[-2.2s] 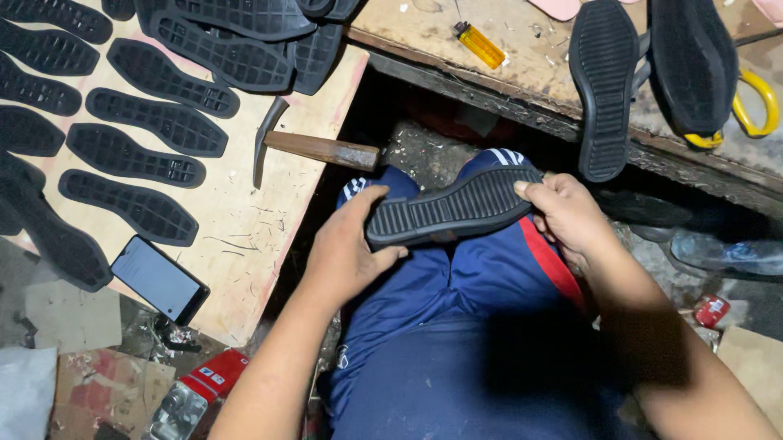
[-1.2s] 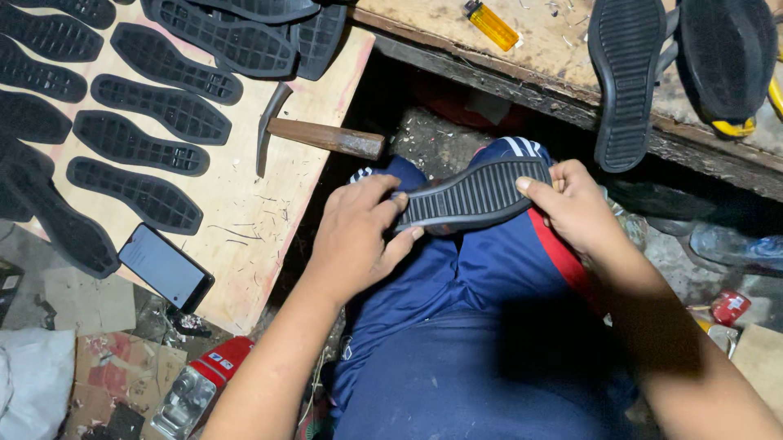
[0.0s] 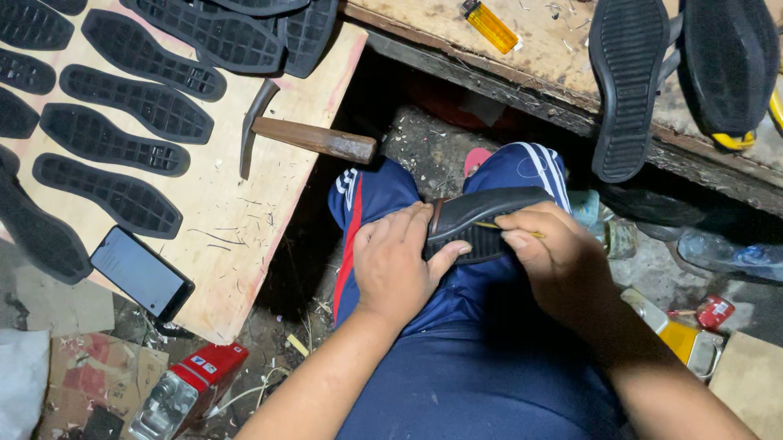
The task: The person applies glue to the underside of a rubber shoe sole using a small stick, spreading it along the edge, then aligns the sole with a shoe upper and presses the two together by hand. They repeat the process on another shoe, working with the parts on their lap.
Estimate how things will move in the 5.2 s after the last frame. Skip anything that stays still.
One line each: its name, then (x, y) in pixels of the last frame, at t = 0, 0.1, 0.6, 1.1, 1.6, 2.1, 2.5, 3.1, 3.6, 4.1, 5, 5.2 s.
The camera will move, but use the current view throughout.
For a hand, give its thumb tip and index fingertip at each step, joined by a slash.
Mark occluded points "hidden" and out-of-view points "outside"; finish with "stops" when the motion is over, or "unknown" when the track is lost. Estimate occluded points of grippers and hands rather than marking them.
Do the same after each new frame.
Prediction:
black ribbed rubber sole: (465, 240) (464, 240) (466, 238) (470, 236) (475, 240) (463, 247) (468, 244) (469, 244) (471, 244) (467, 256) (449, 270) (449, 269)
black shoe upper with pink insole: (459, 210) (458, 211) (460, 208) (463, 206) (458, 216) (470, 220) (473, 219) (477, 217) (480, 218) (466, 229) (444, 242) (444, 240)
thin yellow stick: (504, 229) (495, 230) (496, 228) (507, 224) (563, 230) (564, 231) (515, 241) (539, 233) (556, 231) (576, 244) (527, 266) (523, 265)
left hand: (467, 248)/(427, 207) (467, 248)/(428, 207) (468, 247)/(429, 205) (468, 247)/(430, 206) (461, 256)/(425, 212) (515, 254)/(485, 203) (511, 250)/(487, 207) (516, 251)/(486, 208) (517, 251)/(486, 207) (497, 261)/(474, 217) (472, 280)/(449, 227) (474, 279)/(449, 225)
right hand: (517, 234)/(509, 223) (505, 236)/(500, 227) (502, 238)/(501, 232) (512, 233)/(514, 227) (529, 234)/(544, 192) (523, 248)/(537, 200) (539, 267)/(531, 248) (553, 255)/(551, 241) (574, 251)/(571, 241) (594, 277)/(597, 268) (545, 303)/(548, 285) (533, 313)/(534, 291)

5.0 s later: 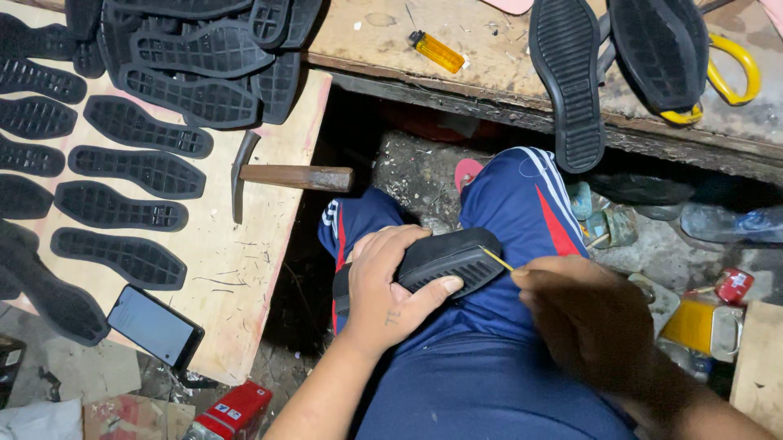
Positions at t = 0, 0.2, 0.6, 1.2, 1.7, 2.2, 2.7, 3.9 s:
black ribbed rubber sole: (431, 279) (430, 278) (428, 275) (430, 272) (419, 262) (480, 260) (617, 252) (581, 253)
black shoe upper with pink insole: (422, 253) (422, 251) (421, 248) (422, 246) (401, 228) (447, 188) (476, 255) (410, 215)
thin yellow stick: (503, 263) (500, 263) (501, 262) (499, 258) (544, 269) (633, 269) (697, 269) hidden
left hand: (455, 284)/(424, 237) (456, 283)/(424, 236) (455, 280)/(422, 234) (456, 277)/(426, 233) (419, 267)/(399, 224) (455, 252)/(442, 215) (453, 245)/(435, 199) (313, 184)/(340, 149)
right hand: (527, 296)/(524, 278) (517, 307)/(514, 287) (514, 306)/(514, 287) (513, 302)/(511, 283) (581, 278)/(564, 271) (512, 288)/(528, 240) (655, 290)/(656, 271) (527, 215)/(452, 241)

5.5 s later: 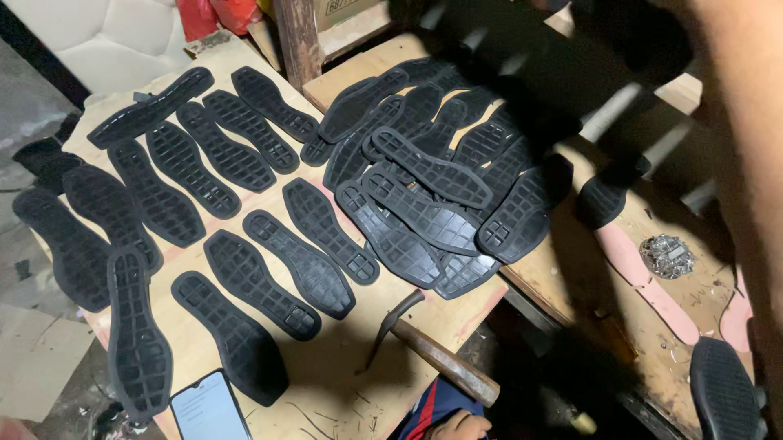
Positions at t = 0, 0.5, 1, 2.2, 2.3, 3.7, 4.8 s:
black ribbed rubber sole: hidden hidden hidden outside outside (642, 345) (642, 345)
black ribbed rubber sole: (727, 397) (727, 397) (727, 397) (727, 397) (727, 397) (717, 406) outside
black shoe upper with pink insole: hidden hidden hidden outside outside outside (439, 419)
left hand: (499, 428)/(500, 417) (501, 426)/(499, 413) outside/(488, 420) outside/(374, 429) outside/(378, 426) outside/(438, 400) outside/(464, 418)

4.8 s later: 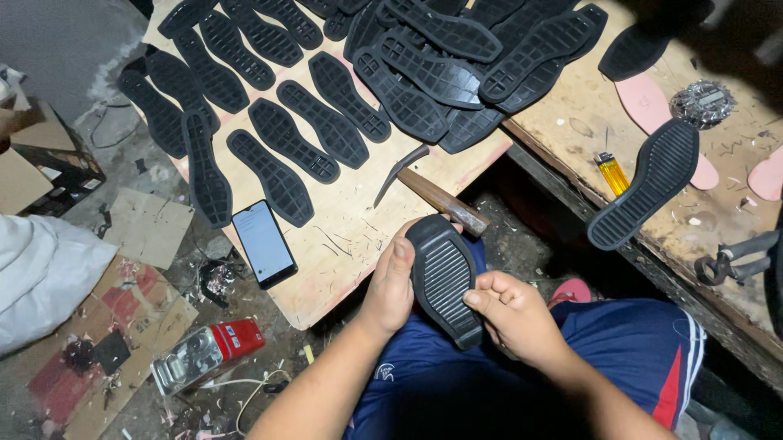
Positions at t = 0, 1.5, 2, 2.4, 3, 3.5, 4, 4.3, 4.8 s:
black ribbed rubber sole: (445, 281) (399, 246) (453, 251) (465, 257) (467, 258) (466, 261) (476, 255) (493, 251) (471, 265)
black shoe upper with pink insole: (428, 232) (376, 257) (426, 270) (480, 245) (485, 248) (484, 251) (443, 266) (460, 276) (508, 270)
left hand: (399, 240)/(442, 220) (419, 256)/(380, 229) (471, 266)/(444, 227) (476, 262)/(464, 236) (471, 261)/(465, 235) (478, 270)/(462, 236) (501, 287)/(461, 228) (521, 316)/(484, 239) (502, 317)/(511, 276)
right hand: (471, 295)/(468, 297) (445, 327)/(456, 275) (483, 361)/(507, 290) (499, 348)/(528, 295) (497, 352)/(524, 304) (506, 354)/(522, 310) (522, 333)/(487, 303) (533, 344)/(502, 292) (528, 354)/(523, 303)

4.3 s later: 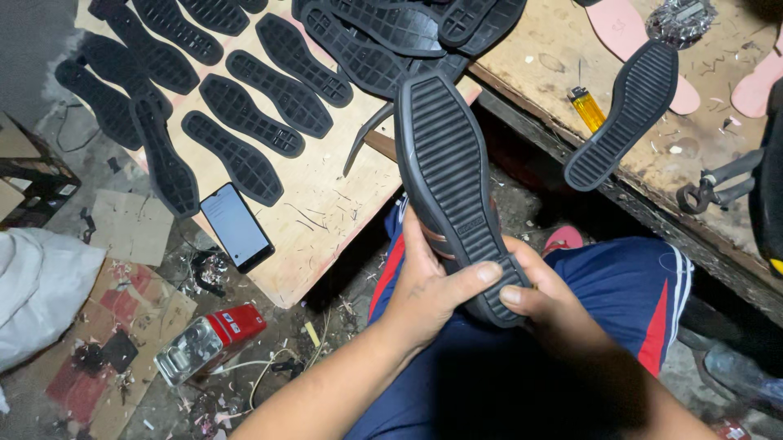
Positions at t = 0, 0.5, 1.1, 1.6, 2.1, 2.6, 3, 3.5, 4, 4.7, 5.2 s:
black ribbed rubber sole: (461, 202) (436, 218) (428, 205) (424, 209) (533, 242) (535, 281) (529, 269) (457, 215) (460, 219) (447, 218) (434, 212)
black shoe upper with pink insole: (431, 232) (475, 218) (456, 189) (459, 197) (489, 228) (508, 248) (502, 230) (501, 222) (498, 221) (488, 219) (476, 214)
thin yellow stick: hidden hidden hidden (517, 332) hidden hidden hidden (538, 270) (521, 266) (508, 277) (494, 286)
left hand: (489, 263)/(449, 190) (470, 267)/(481, 225) (457, 230)/(464, 198) (466, 246)/(469, 205) (511, 319)/(474, 204) (504, 339)/(488, 216) (505, 331)/(485, 214) (498, 281)/(497, 232) (497, 285)/(494, 232) (488, 284)/(487, 234) (476, 278)/(476, 229)
right hand: (510, 291)/(480, 245) (512, 303)/(504, 254) (492, 330)/(522, 261) (470, 323)/(514, 279) (574, 247)/(601, 187) (587, 271)/(628, 226) (594, 267)/(615, 219) (539, 299)/(547, 272) (509, 294)/(525, 269) (513, 315)/(515, 290) (508, 335)/(503, 310)

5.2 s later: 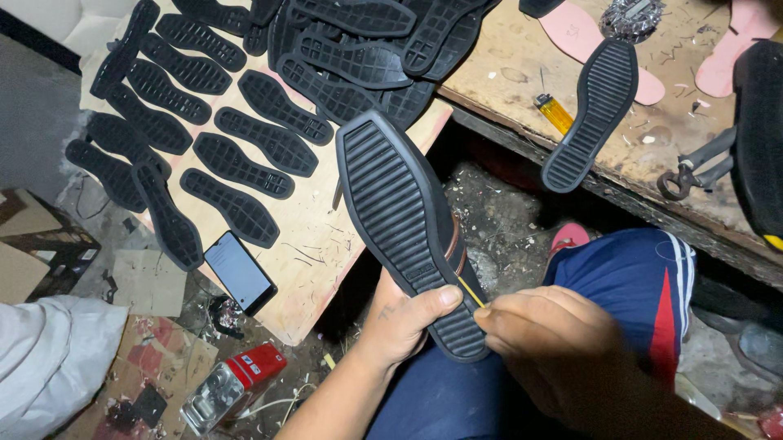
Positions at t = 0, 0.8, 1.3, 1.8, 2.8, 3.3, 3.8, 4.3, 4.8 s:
black ribbed rubber sole: (410, 237) (409, 224) (405, 217) (403, 216) (397, 212) (390, 207) (386, 206) (395, 205) (409, 219)
black shoe upper with pink insole: (450, 233) (447, 224) (432, 202) (427, 203) (379, 233) (374, 234) (368, 231) (379, 237) (380, 237)
thin yellow stick: (477, 301) (507, 299) (507, 258) (501, 275) (484, 288) (473, 288) (468, 301) hidden hidden
left hand: (456, 296)/(455, 247) (451, 269)/(446, 218) (432, 223)/(438, 201) (427, 221)/(437, 211) (424, 219)/(420, 213) (428, 218)/(410, 203) (424, 218)/(405, 206) (435, 229)/(407, 201) (419, 222)/(416, 207)
right hand: (499, 348)/(487, 324) (502, 310)/(498, 297) (500, 265)/(499, 263) (497, 282)/(491, 278) (479, 299)/(475, 289) (468, 303)/(460, 288) (463, 319)/(456, 301) (467, 275)/(461, 228) (484, 271)/(479, 235)

